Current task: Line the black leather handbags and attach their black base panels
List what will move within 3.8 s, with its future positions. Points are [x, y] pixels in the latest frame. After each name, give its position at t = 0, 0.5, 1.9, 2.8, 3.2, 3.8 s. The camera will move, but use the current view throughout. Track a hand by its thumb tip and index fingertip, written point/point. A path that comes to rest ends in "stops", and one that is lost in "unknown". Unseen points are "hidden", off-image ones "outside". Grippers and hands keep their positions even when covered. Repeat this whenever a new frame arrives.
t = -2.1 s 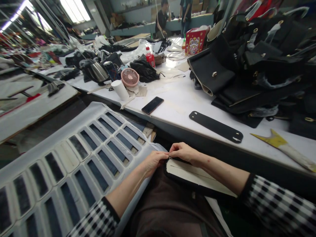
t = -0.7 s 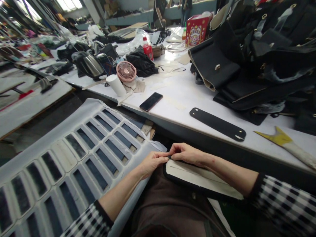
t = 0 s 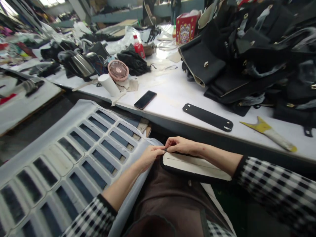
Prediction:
black leather handbag: [195, 170] [195, 168] [193, 168] [197, 168] [202, 157] [202, 157]
black base panel with metal studs: [208, 117] [208, 117] [208, 117] [208, 120] [197, 181] [198, 167]
left hand: [166, 153]/[171, 150] [168, 151]/[171, 147] [173, 159]/[173, 145] [166, 150]/[157, 135] [167, 171]/[167, 167] [172, 152]/[167, 156]
right hand: [169, 152]/[168, 151] [229, 147]/[222, 148] [215, 170]/[218, 154] [224, 127]/[226, 125] [243, 183]/[240, 181] [234, 161]/[236, 171]

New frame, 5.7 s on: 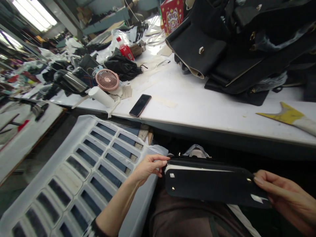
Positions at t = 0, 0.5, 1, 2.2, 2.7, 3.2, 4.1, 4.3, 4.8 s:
black leather handbag: [205, 164] [207, 163] [205, 164] [207, 172] [205, 172] [204, 188] [202, 190] [201, 191] [192, 190]
black base panel with metal studs: [215, 186] [215, 186] [215, 187] [214, 186] [217, 187] [199, 103] stops
yellow scraper tool with taped handle: [295, 118] [295, 118] [295, 118] [295, 118] [295, 118] [295, 118] outside [274, 106] [174, 143]

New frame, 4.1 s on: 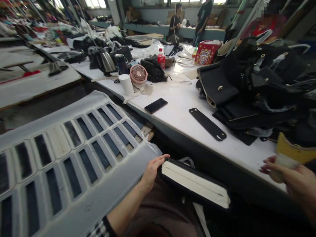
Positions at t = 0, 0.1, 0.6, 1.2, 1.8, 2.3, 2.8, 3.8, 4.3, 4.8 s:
black leather handbag: [194, 184] [193, 184] [186, 184] [185, 184] [186, 183] [184, 185] [185, 184] [188, 188] [191, 186] [191, 185]
yellow scraper tool with taped handle: [289, 157] [258, 145] [177, 144] [178, 146] [174, 143] [174, 147] [172, 143] [166, 145] [203, 142] [232, 140]
left hand: [164, 159]/[169, 156] [164, 158]/[169, 156] [164, 158]/[169, 156] [164, 158]/[169, 157] [163, 159]/[169, 157] [163, 158]/[169, 156] [161, 159]/[168, 156] [159, 165]/[163, 158] [160, 166]/[165, 160] [160, 159]/[166, 157]
right hand: [262, 159]/[265, 156] [238, 147]/[238, 142] [169, 137]/[165, 146] [167, 143]/[165, 151] [163, 142]/[163, 152] [164, 144]/[166, 154] [161, 142]/[163, 153] [160, 143]/[161, 153] unknown

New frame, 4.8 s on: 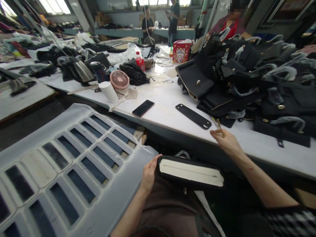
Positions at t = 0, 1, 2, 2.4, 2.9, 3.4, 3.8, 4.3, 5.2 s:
black leather handbag: [190, 174] [189, 173] [192, 158] stops
black base panel with metal studs: [193, 116] [193, 116] [181, 141] [192, 180] [192, 173] [193, 174] [193, 173] [192, 172] [189, 171]
yellow scraper tool with taped handle: [218, 126] [256, 137] stops
left hand: [157, 158]/[163, 155] [167, 155]/[168, 154] [162, 133]/[156, 127] [169, 167]/[164, 168] [168, 157]/[163, 164] [166, 155]/[162, 163] [165, 155]/[161, 163] [166, 154]/[161, 162] [166, 157]/[162, 165]
right hand: [217, 131]/[221, 134] [223, 142]/[221, 143] [208, 141]/[212, 141] [230, 177]/[226, 183] [225, 170]/[226, 181] [222, 172]/[225, 182] [223, 172]/[227, 183] [222, 171]/[226, 182] [224, 167]/[229, 179]

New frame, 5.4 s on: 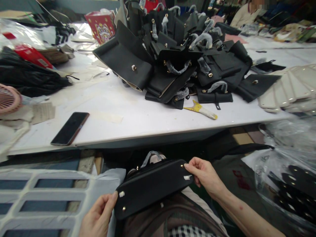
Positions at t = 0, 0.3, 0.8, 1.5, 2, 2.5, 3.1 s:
black leather handbag: [151, 169] [151, 169] [151, 169] [152, 176] [158, 193] [149, 198] [156, 191]
black base panel with metal studs: [154, 189] [157, 186] [158, 186] [154, 188] [157, 188] [147, 194] [155, 185]
left hand: [117, 195]/[118, 203] [116, 194]/[116, 205] [112, 195]/[114, 206] [116, 198]/[114, 190] [123, 205]/[137, 190] [135, 199]/[135, 185] [119, 200]/[121, 182]
right hand: [183, 163]/[190, 171] [183, 165]/[190, 173] [183, 168]/[188, 171] [184, 166]/[188, 167] [186, 170]/[177, 166] [153, 187]/[148, 166] [179, 168]/[172, 153]

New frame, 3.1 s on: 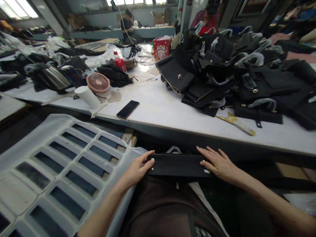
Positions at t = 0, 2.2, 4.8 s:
black leather handbag: [178, 170] [173, 158] outside
black base panel with metal studs: [178, 165] [170, 161] outside

